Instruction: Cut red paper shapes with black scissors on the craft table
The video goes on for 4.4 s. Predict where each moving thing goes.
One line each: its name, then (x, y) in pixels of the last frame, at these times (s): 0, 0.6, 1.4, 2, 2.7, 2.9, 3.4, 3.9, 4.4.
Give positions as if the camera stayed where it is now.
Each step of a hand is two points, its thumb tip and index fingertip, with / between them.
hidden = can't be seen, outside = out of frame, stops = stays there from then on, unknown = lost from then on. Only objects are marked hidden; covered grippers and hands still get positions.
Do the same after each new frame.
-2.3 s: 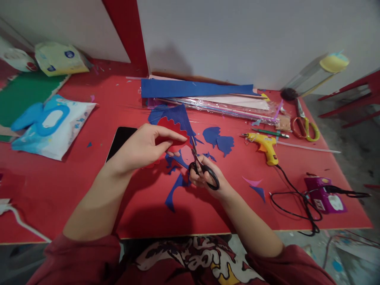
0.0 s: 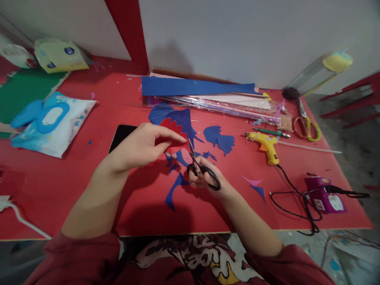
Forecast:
left hand: (171, 143)/(185, 142) (172, 144)/(185, 145) (171, 145)/(185, 145) (169, 144)/(185, 144) (168, 145)/(184, 145) (168, 145)/(185, 145) (170, 144)/(184, 145) (174, 149)/(185, 154) (174, 150)/(185, 155)

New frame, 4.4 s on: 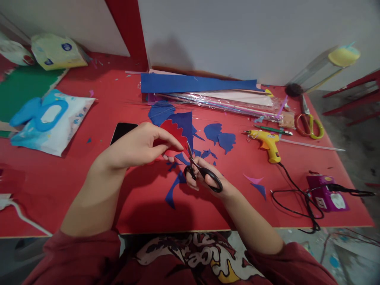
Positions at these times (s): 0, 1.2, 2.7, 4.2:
black scissors: (195, 165) (195, 165) (205, 163) (207, 160)
red scalloped paper shape backed with blue paper: (177, 133) (176, 131) (185, 131) (189, 130)
left hand: (173, 148)/(185, 153) (171, 148)/(184, 149) (179, 148)/(195, 145) (189, 146)/(202, 141)
right hand: (207, 177)/(198, 173) (203, 176)/(198, 171) (213, 170)/(202, 169) (216, 166)/(203, 163)

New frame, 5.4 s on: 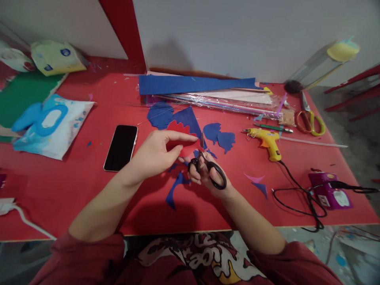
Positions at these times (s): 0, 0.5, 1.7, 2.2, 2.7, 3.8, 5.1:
left hand: (182, 146)/(197, 139) (183, 146)/(196, 139) (185, 147)/(199, 138) (185, 147)/(199, 140) (185, 148)/(199, 140) (176, 151)/(196, 146) (173, 152)/(190, 147)

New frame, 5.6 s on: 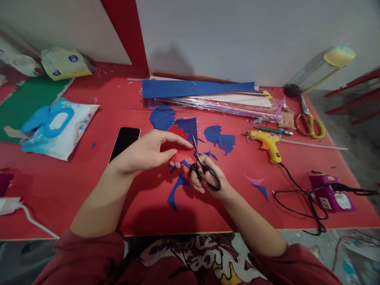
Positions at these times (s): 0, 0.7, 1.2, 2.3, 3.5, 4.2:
red scalloped paper shape backed with blue paper: (181, 135) (181, 136) (181, 137) (181, 139) (180, 153) (179, 157)
left hand: (176, 153)/(191, 148) (175, 155)/(191, 151) (175, 155)/(191, 151) (175, 157)/(191, 153) (173, 157)/(190, 153) (173, 159)/(189, 156)

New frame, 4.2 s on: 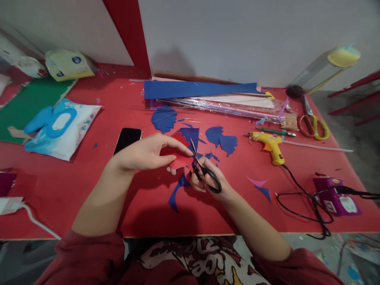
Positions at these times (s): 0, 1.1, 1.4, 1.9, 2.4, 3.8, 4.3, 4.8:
black scissors: (199, 165) (200, 166) (199, 167) (199, 168) (201, 175) stops
red scalloped paper shape backed with blue paper: (180, 158) (180, 159) (180, 160) (180, 164) (185, 174) stops
left hand: (174, 159)/(191, 157) (174, 162)/(191, 160) (175, 162)/(192, 159) (178, 169)/(189, 162) (184, 178)/(191, 170) stops
right hand: (205, 175)/(200, 171) (205, 177)/(202, 171) (204, 175)/(202, 170) (205, 172)/(200, 171) (210, 177)/(202, 177) (206, 187)/(204, 183) stops

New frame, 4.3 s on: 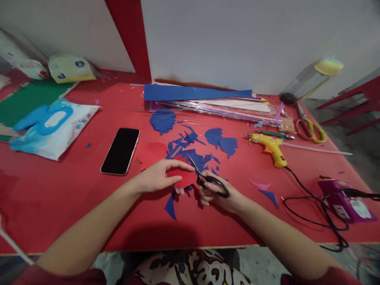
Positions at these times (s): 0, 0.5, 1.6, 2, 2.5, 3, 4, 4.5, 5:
red scalloped paper shape backed with blue paper: (185, 177) (185, 176) (183, 179) (182, 180) (182, 181) (182, 183) stops
left hand: (187, 180)/(193, 171) (186, 179)/(193, 171) (181, 182)/(192, 174) (182, 183)/(191, 175) (181, 186)/(191, 177) (181, 188)/(192, 180) (179, 190)/(192, 181) stops

